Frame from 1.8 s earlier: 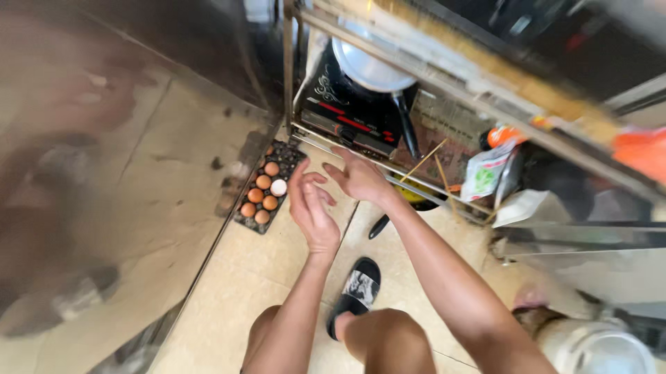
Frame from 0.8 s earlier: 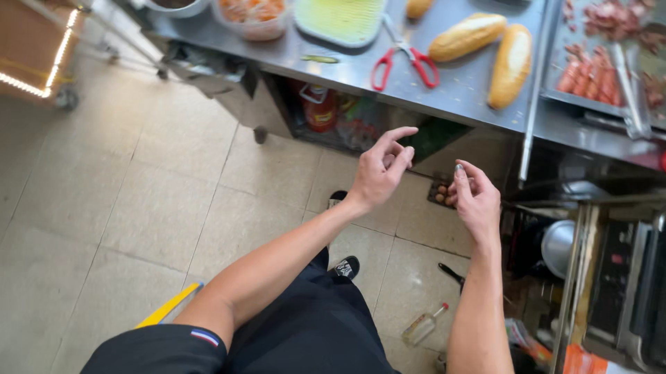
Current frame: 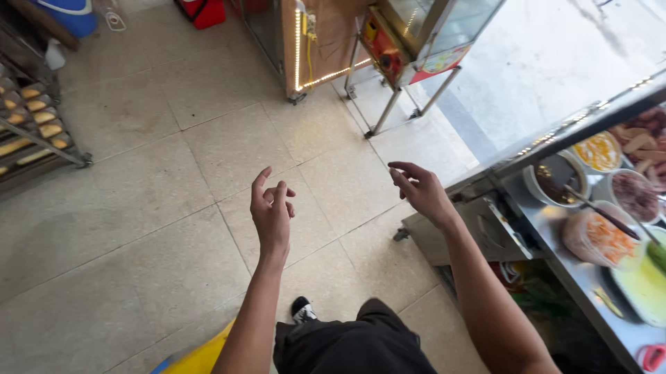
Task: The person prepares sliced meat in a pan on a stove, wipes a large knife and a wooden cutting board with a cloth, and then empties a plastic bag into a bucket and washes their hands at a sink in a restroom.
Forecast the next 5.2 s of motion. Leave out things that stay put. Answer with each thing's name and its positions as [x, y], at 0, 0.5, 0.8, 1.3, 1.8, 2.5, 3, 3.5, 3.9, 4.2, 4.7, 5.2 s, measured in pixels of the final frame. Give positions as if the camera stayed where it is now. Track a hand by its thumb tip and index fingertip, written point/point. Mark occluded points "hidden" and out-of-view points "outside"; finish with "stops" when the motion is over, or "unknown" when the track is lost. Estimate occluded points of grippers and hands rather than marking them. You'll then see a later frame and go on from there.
left hand: [287, 184]/[277, 169] [208, 26]/[200, 20] outside outside outside outside outside outside outside outside outside [368, 131]/[390, 149]
right hand: [393, 174]/[389, 167] [260, 27]/[258, 29] outside outside outside outside outside outside outside outside [238, 20]/[250, 26] [262, 241]/[276, 244]

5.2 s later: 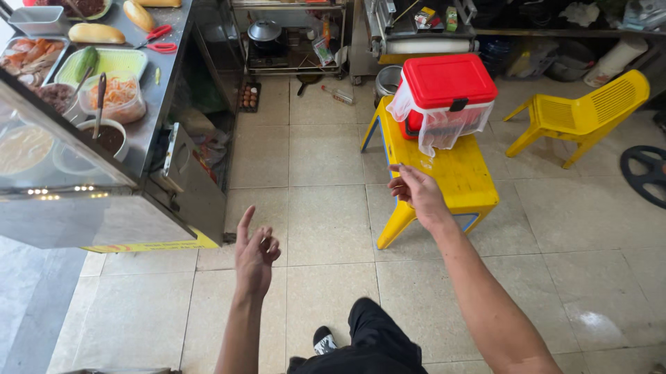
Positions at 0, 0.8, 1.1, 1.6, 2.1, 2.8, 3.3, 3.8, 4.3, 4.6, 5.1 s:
dark checked cloth: hidden outside outside outside outside outside [282, 138] [286, 311] outside outside hidden
left hand: [263, 230]/[253, 209] [253, 25]/[258, 27] outside outside outside [232, 10]/[222, 18] [285, 136]/[261, 144] [283, 339]/[274, 351] outside outside unknown
right hand: [402, 171]/[390, 172] outside outside outside outside outside [287, 115]/[273, 136] [258, 336]/[285, 343] outside outside unknown

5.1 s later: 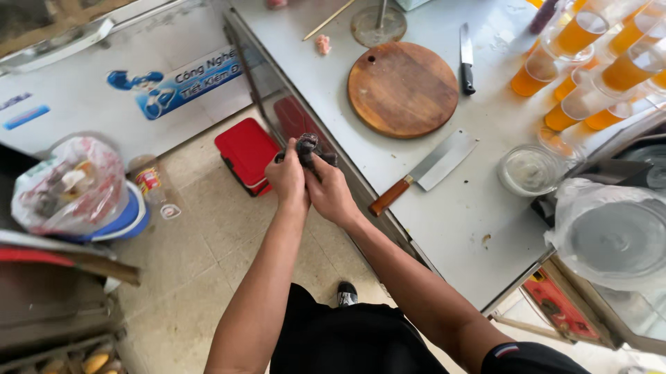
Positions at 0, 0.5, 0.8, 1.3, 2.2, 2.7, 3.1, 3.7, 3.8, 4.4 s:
dark checked cloth: [307, 151] [381, 99] [462, 183] [454, 187] [399, 62] [490, 71] [435, 83] [415, 54] stops
cleaver with wooden handle: [429, 171] [429, 171] [429, 171] [425, 130] [423, 39] [399, 52] [412, 34] [430, 14] [437, 20] [458, 29]
left hand: [295, 139]/[305, 146] [371, 84]/[390, 101] [399, 178]/[381, 171] [397, 129]/[399, 142] [368, 80]/[358, 69] [353, 76]/[341, 67] [372, 44]/[366, 51] [381, 50]/[387, 29] [382, 52]/[389, 31] [381, 67]/[394, 49]
right hand: [307, 169]/[303, 160] [379, 101]/[397, 88] [478, 176]/[484, 177] [480, 199]/[473, 183] [399, 54]/[399, 59] [499, 57]/[493, 66] [463, 85]/[444, 68] [424, 64]/[419, 47] [420, 58]/[417, 48] [412, 52]/[422, 62]

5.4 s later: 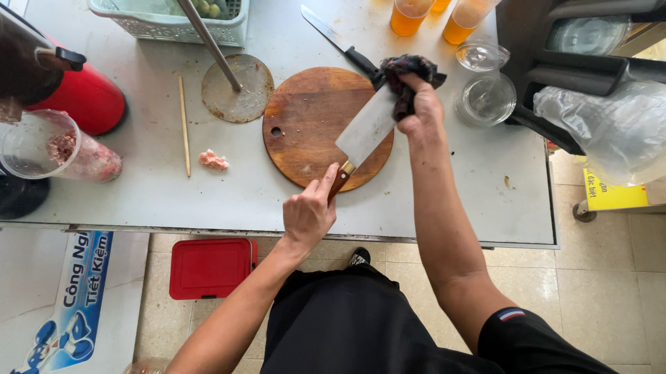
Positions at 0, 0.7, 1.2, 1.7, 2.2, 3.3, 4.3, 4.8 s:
dark checked cloth: [408, 80] [326, 144] [301, 15] outside [345, 60] [271, 161] [436, 181] [464, 194]
cleaver with wooden handle: [361, 137] [299, 63] outside outside outside stops
round wooden cutting board: [328, 129] [328, 129] [328, 129] [328, 129] [325, 129] [298, 155] [256, 138] [290, 127]
left hand: [331, 192]/[333, 161] [291, 140]/[288, 122] [273, 141]/[269, 123] [248, 184]/[247, 179] [267, 129]/[277, 136] [257, 174]/[264, 159] [199, 175]/[203, 142] [233, 173]/[234, 145]
right hand: [401, 75]/[401, 69] [329, 143]/[319, 136] [289, 32]/[292, 28] outside [346, 66]/[356, 43] [280, 173]/[271, 151] [455, 187]/[460, 172] [436, 187]/[465, 173]

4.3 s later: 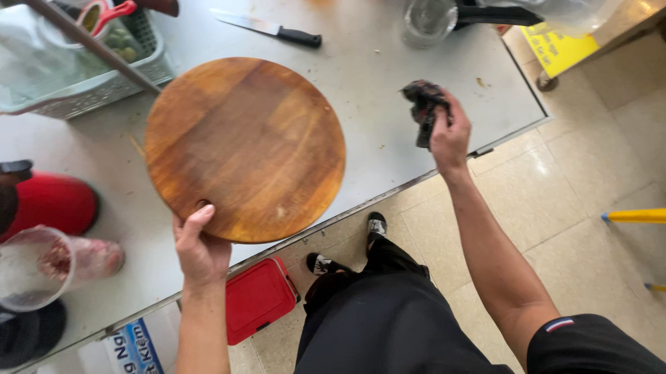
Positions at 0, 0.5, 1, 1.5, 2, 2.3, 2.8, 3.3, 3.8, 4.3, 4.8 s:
dark checked cloth: [425, 108] [452, 109] [433, 97] [345, 97] [438, 111] [545, 108] [472, 85] [364, 40] [243, 173] stops
round wooden cutting board: [245, 150] [265, 127] [279, 130] [240, 199] [321, 167] [451, 121] [476, 103] stops
small black-handled knife: [267, 28] [267, 28] [267, 28] [267, 28] [267, 28] [267, 28] [267, 28] [267, 28] [267, 28] [270, 27] [356, 52]
metal rod stand with round base: [130, 75] [130, 75] [130, 75] [130, 75] [130, 75] [130, 75] [130, 75] [130, 75] [130, 75] [130, 75] [141, 117]
left hand: [209, 213]/[195, 181] [241, 194]/[227, 168] [259, 203]/[250, 183] [219, 264]/[206, 236] [292, 212]/[282, 183] [433, 138]/[418, 120] [424, 120]/[415, 117] [274, 178]/[277, 168] [210, 154]/[220, 144] [168, 104]/[140, 88] [94, 68]/[80, 55]
right hand: [442, 106]/[440, 90] [421, 117]/[441, 91] [435, 99]/[437, 74] [343, 115]/[349, 89] [453, 97]/[438, 80] [568, 96]/[550, 76] [471, 72]/[460, 58] [357, 46]/[365, 25] [246, 141]/[236, 117] [295, 49]/[294, 28] [318, 103]/[319, 78]

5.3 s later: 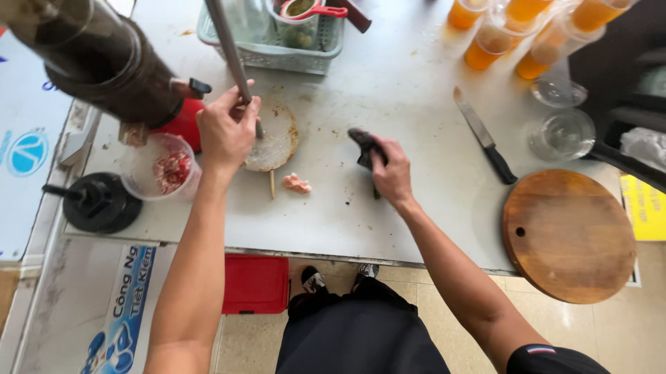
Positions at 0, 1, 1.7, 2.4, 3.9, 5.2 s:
dark checked cloth: [367, 152] [396, 42] [381, 16] [540, 122] [450, 48] [362, 9]
small black-handled knife: [484, 136] [484, 136] [484, 136] [470, 131] [329, 138] [293, 144]
metal rod stand with round base: [262, 135] [262, 96] [269, 97] [282, 88] stops
left hand: [256, 99]/[251, 81] [252, 62]/[245, 46] [244, 64]/[232, 48] [478, 158]/[494, 143] [359, 153]/[366, 147] [332, 145]/[335, 138]
right hand: [376, 152]/[373, 134] [398, 58]/[399, 37] [382, 32]/[387, 12] [547, 126]/[541, 109] [443, 60]/[451, 43] [365, 32]/[356, 17]

